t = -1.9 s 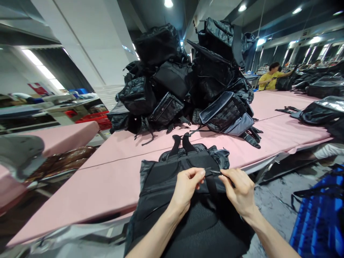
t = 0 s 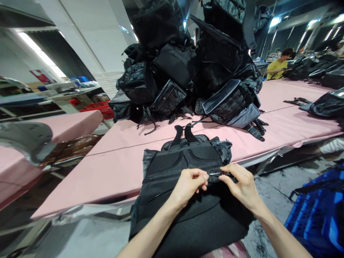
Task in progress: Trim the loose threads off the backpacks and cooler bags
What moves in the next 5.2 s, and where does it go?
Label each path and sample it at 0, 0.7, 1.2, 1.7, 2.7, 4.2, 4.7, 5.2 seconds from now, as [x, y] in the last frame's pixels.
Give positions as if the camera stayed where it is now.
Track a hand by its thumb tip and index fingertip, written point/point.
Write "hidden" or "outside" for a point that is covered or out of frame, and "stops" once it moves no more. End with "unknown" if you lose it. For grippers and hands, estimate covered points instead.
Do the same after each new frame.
black and camouflage backpack: [188, 199] [193, 191] [190, 194] [199, 199] [185, 202] [188, 187] [175, 177] [188, 175]
black thread snips: [218, 173] [277, 193] [262, 201] [320, 143] [210, 174] [223, 154] [216, 130] [197, 139]
left hand: [211, 176]/[209, 180] [210, 180]/[212, 174] [218, 197]/[220, 195] [263, 185]/[280, 191] [187, 170]/[187, 178] unknown
right hand: [222, 175]/[221, 172] [262, 191]/[261, 196] [252, 201]/[246, 186] [275, 151]/[265, 144] [207, 170]/[201, 162] [219, 157]/[222, 155] [208, 134]/[210, 127] [204, 139]/[204, 136]

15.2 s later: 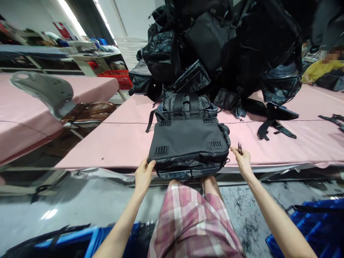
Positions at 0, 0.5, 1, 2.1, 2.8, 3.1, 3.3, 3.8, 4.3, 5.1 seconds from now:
black camouflage cooler bag with silver lining: [189, 138] [190, 139] [189, 139] [190, 138] [190, 139] [191, 142] [194, 143] [192, 146] [190, 156] [193, 152]
black thread snips: [240, 149] [233, 148] [228, 150] [229, 149] [241, 138] [230, 138] [238, 144] [240, 153] [251, 161] [200, 160]
left hand: [153, 162]/[151, 155] [162, 174]/[165, 175] [160, 180]/[161, 181] [164, 181]/[164, 179] [153, 144]/[148, 140] [163, 145]/[162, 146] [159, 156]/[159, 152] [159, 157]/[152, 149] [192, 159]/[191, 153] [182, 157]/[182, 164]
right hand: [230, 148]/[230, 148] [226, 149]/[227, 149] [221, 149]/[226, 145] [221, 149]/[225, 144] [232, 138]/[231, 140] [224, 137]/[225, 139] [230, 144]/[230, 142] [232, 151]/[233, 147] [242, 158]/[241, 154] [203, 161]/[202, 158]

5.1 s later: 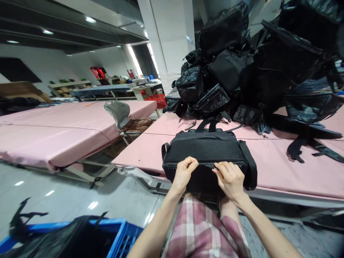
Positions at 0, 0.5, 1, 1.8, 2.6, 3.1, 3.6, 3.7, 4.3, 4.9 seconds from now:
black camouflage cooler bag with silver lining: [207, 159] [207, 159] [207, 159] [203, 166] [205, 168] [206, 170] [195, 169] [196, 168] [200, 168] [203, 167]
black thread snips: [213, 167] [210, 167] [212, 166] hidden [270, 169] [268, 170] [264, 171] [237, 187] [243, 177] [232, 183]
left hand: [198, 162]/[197, 168] [198, 163]/[196, 169] [161, 153]/[175, 164] [164, 172]/[164, 173] [161, 172]/[161, 168] [39, 134]/[40, 132] [170, 150]/[174, 159] [201, 172]/[205, 177] [218, 182]/[216, 190] [223, 181]/[221, 185]

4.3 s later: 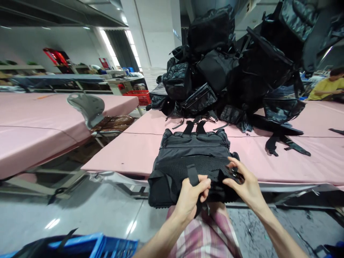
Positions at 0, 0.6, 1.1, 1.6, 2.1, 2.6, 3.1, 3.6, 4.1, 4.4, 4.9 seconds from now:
black thread snips: [234, 172] [225, 179] [230, 175] [229, 173] [220, 173] [224, 178] [226, 173] [220, 175] [225, 172] [227, 174] [218, 174]
left hand: [213, 179]/[210, 187] [216, 178]/[215, 181] [216, 179]/[214, 184] [214, 176]/[214, 174] [213, 175]/[213, 177] [217, 182]/[217, 185] [214, 179]/[214, 178] [215, 175]/[213, 179] [215, 177]/[214, 181] [213, 177]/[213, 180] [212, 175]/[211, 178]
right hand: [226, 179]/[227, 163] [234, 184]/[232, 180] [232, 182]/[230, 177] [219, 174]/[220, 176] [227, 178]/[224, 173] [231, 176]/[228, 174] [215, 175]/[216, 175] [228, 178]/[226, 175] [230, 175]/[227, 172] [217, 174]/[217, 171] [226, 176]/[223, 173]

